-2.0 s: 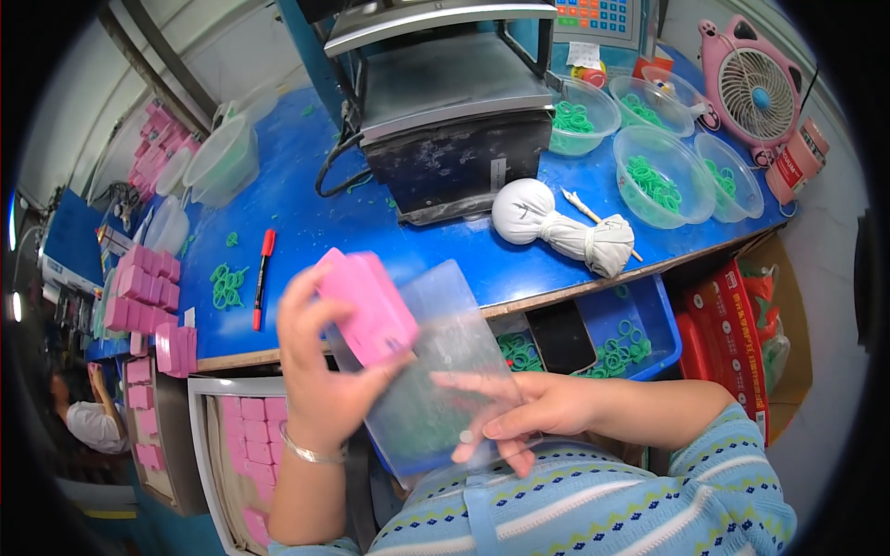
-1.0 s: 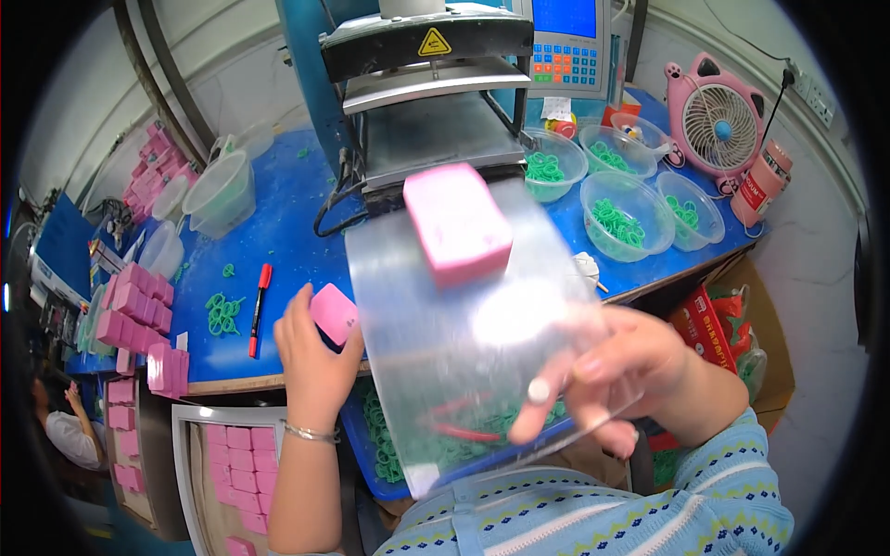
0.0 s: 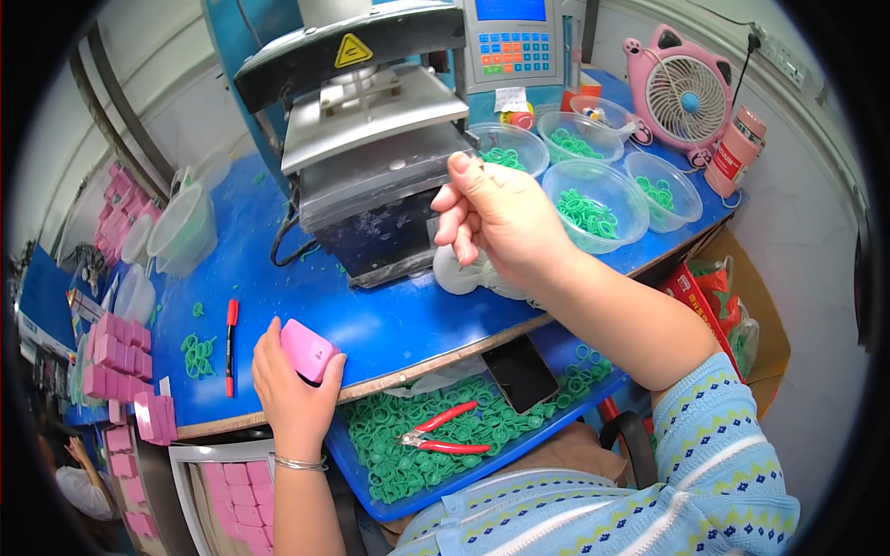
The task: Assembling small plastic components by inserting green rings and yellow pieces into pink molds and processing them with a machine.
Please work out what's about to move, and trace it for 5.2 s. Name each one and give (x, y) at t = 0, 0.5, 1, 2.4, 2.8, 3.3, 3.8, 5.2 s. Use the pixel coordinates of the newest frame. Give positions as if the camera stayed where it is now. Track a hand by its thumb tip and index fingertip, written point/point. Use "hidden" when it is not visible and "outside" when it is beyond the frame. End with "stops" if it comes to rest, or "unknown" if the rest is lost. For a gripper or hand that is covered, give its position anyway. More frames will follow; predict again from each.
clear plastic plate: (382, 174) (386, 175) (357, 188) (408, 128) (382, 160) stops
pink mold block: (307, 349) (304, 350) (297, 360) (247, 543) hidden hidden hidden hidden
pink mold with white label: hidden hidden hidden outside (243, 497) (393, 453) (375, 459) (351, 455)
pink insert with yellow plug: hidden hidden hidden hidden hidden hidden (390, 448) (389, 337)
left hand: (330, 361)/(274, 322) (331, 362)/(264, 318) (334, 367)/(254, 327) outside (263, 513)/(226, 480) (452, 490)/(402, 431) (383, 467)/(356, 446) (330, 468)/(321, 441)
right hand: (457, 155)/(440, 203) (450, 159)/(434, 215) (421, 147)/(422, 194) (477, 121)/(475, 155) (400, 393)/(398, 390) (386, 476)/(398, 439) (388, 446)/(407, 456) (394, 346)/(404, 335)

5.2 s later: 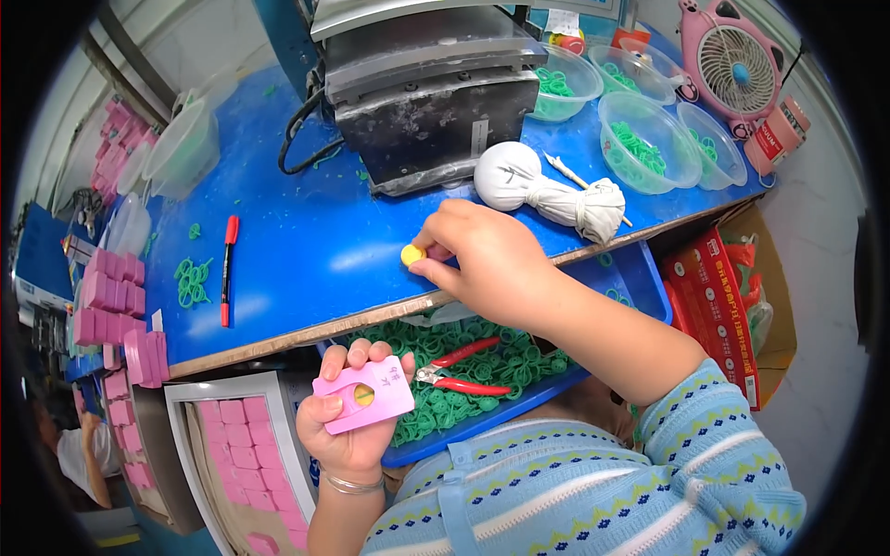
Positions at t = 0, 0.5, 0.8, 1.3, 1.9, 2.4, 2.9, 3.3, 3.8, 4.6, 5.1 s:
pink mold with white label: (364, 395) (369, 394) (394, 403) (436, 371) (423, 366) (421, 376) (397, 374) (342, 405) (371, 408) (368, 407) (372, 387)
pink insert with yellow plug: (416, 254) (428, 239) stops
green ring with stem: hidden hidden hidden hidden hidden hidden (375, 384) (316, 390) (380, 419) (387, 411) hidden
left hand: (339, 410)/(329, 378) (320, 398)/(349, 317) (463, 430)/(388, 338) (512, 475)/(379, 321) (430, 395)/(364, 316) (415, 395)/(381, 333) (384, 443)/(379, 324) (222, 381)/(345, 383) (292, 365)/(351, 339) (292, 378)/(341, 346) (367, 418)/(342, 326)
right hand: (421, 266)/(434, 254) (420, 410)/(386, 367) (432, 351)/(426, 349) (419, 352)/(404, 369) (435, 360)/(422, 365) (451, 373)/(434, 364) (456, 314)/(429, 345) (436, 443)/(453, 421) (414, 422)/(394, 391) (419, 420)/(400, 385) (421, 436)/(407, 403)

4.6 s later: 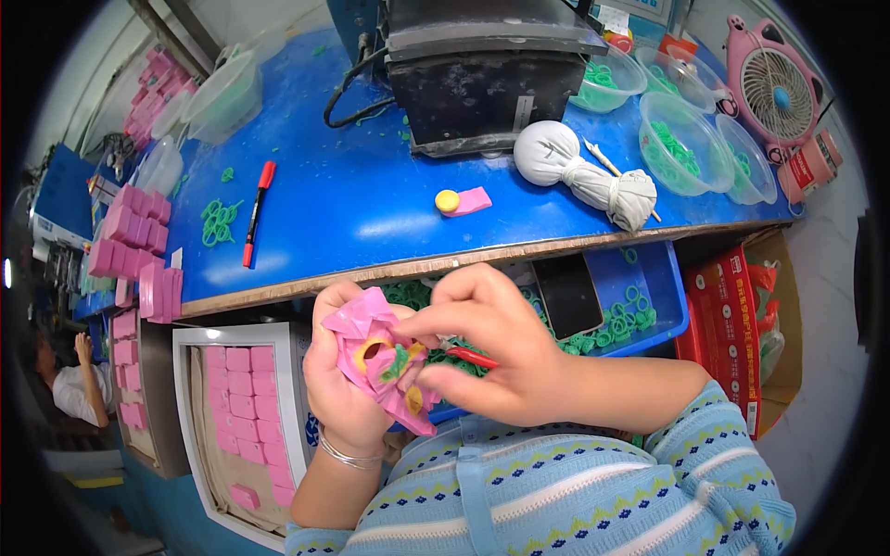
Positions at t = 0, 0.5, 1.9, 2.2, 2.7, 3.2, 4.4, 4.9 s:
pink mold with white label: (378, 357) (386, 332) (363, 221) stops
green ring with stem: (396, 364) hidden (452, 321) (463, 327) (439, 341) (448, 346) (451, 335) (494, 275)
left hand: (306, 317)/(360, 292) (378, 357)/(365, 270) (448, 332)/(440, 312) (455, 340)/(460, 321) (460, 359)/(436, 305) (474, 379)/(442, 315) (438, 355)/(432, 323) (392, 298)/(355, 273)
right hand: (428, 375)/(415, 334) (428, 392)/(419, 355) (474, 323)/(481, 306) (470, 327)/(484, 328) (466, 326)/(478, 333) (474, 322)/(486, 344) (481, 346)/(486, 332) (522, 294)/(536, 275)

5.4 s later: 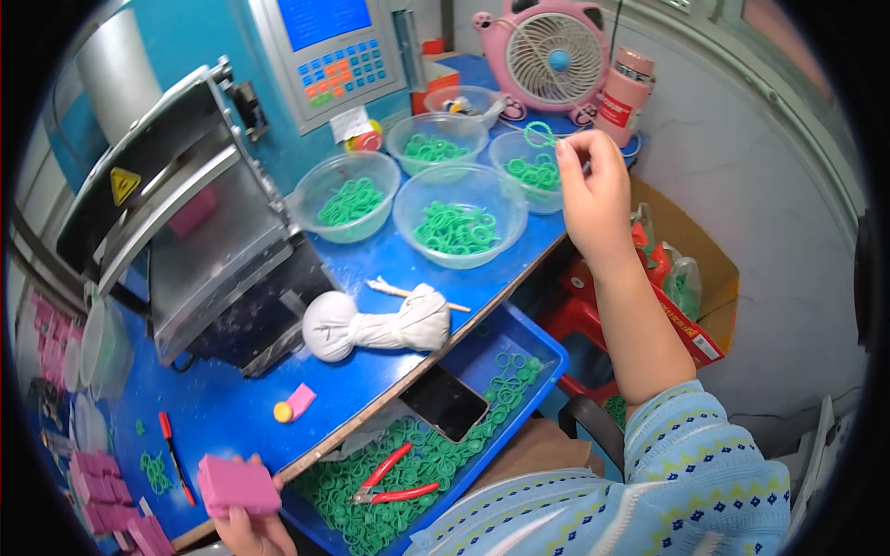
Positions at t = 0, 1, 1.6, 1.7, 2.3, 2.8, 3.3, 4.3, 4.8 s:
pink mold with white label: (238, 486) (338, 519) (326, 516) (329, 515) (374, 549) (349, 527) (345, 528) (325, 517) (335, 517)
pink insert with yellow plug: (293, 404) (290, 410) (323, 506) (328, 507) hidden hidden hidden (327, 513) hidden
left hand: (235, 502)/(211, 464) (340, 505)/(308, 492) (333, 510)/(305, 499) (338, 512)/(313, 491) (382, 529)/(363, 514) (369, 518)/(338, 512) (351, 514)/(322, 501) (333, 510)/(304, 486) (342, 513)/(316, 480)
right hand: (559, 149)/(566, 153) (319, 415)/(304, 391) (363, 501)/(345, 492) (374, 505)/(365, 494) (341, 528)/(359, 505) (342, 513)/(348, 490) (353, 513)/(332, 490) (356, 514)/(339, 495) (353, 511)/(344, 498)

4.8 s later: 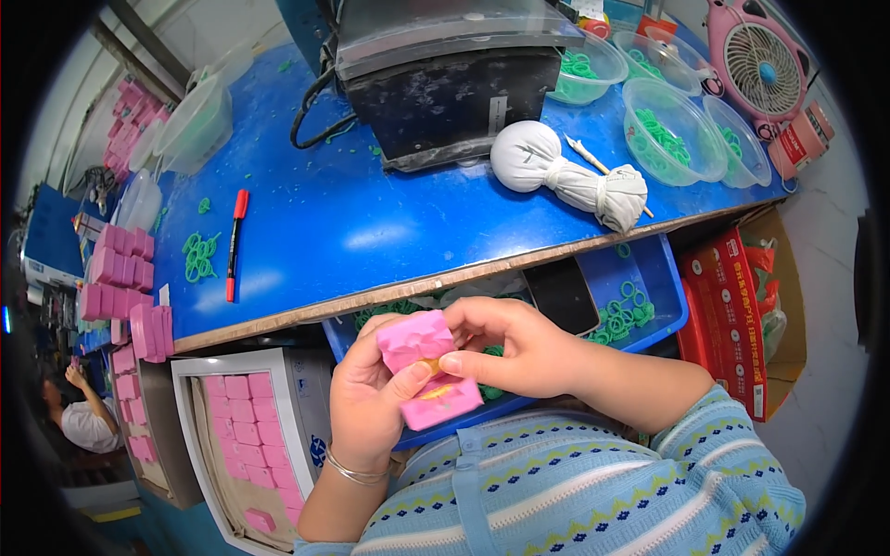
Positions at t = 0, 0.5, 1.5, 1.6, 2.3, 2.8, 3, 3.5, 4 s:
clear plastic plate: (456, 25) (456, 25) (456, 25) (456, 25) (456, 283) (428, 344) (476, 298) (453, 331) (529, 159)
pink mold block: outside outside outside outside (436, 209) (328, 185) (328, 202) stops
pink mold with white label: (428, 368) (423, 358) (327, 261) (340, 264) (353, 265) (350, 267) (412, 328) (422, 282) (490, 2)
left hand: (428, 367)/(414, 317) (379, 361)/(411, 298) (370, 292)/(311, 210) (368, 314)/(321, 223) (431, 329)/(246, 191) (407, 321)/(312, 242) (455, 388)/(418, 339) (438, 366)/(381, 282) (365, 245)/(324, 194)
right hand: (442, 369)/(435, 350) (449, 378)/(446, 336) (494, 137)/(465, 135) (539, 43)/(484, 84) (538, 341)/(461, 287) (491, 411)/(433, 368) (489, 404)/(442, 384) (517, 413)/(463, 371) (683, 192)/(533, 137)

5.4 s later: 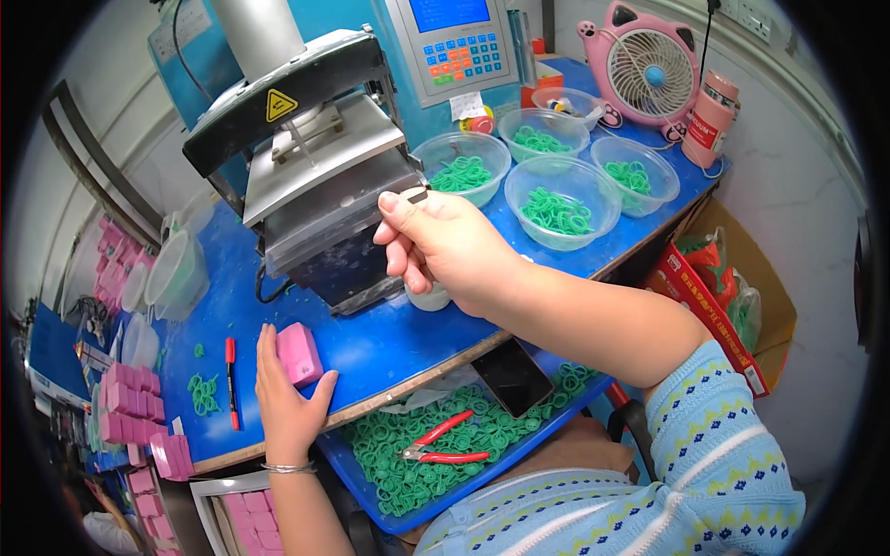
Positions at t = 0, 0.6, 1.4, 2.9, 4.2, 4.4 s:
clear plastic plate: (341, 208) (339, 200) (361, 174) (343, 207) stops
pink mold block: (298, 354) (334, 418) outside hidden hidden hidden
pink mold with handwritten marking: hidden hidden hidden (385, 467) (358, 472) (355, 473)
left hand: (330, 376)/(269, 328) (360, 424)/(310, 395) outside (421, 481)/(387, 459) (343, 481)/(328, 463) (334, 480)/(329, 444)
right hand: (386, 193)/(382, 239) (392, 157)/(422, 208) (431, 136)/(441, 167) (403, 465)/(414, 457) (405, 360)/(407, 343) (414, 456)/(393, 419)

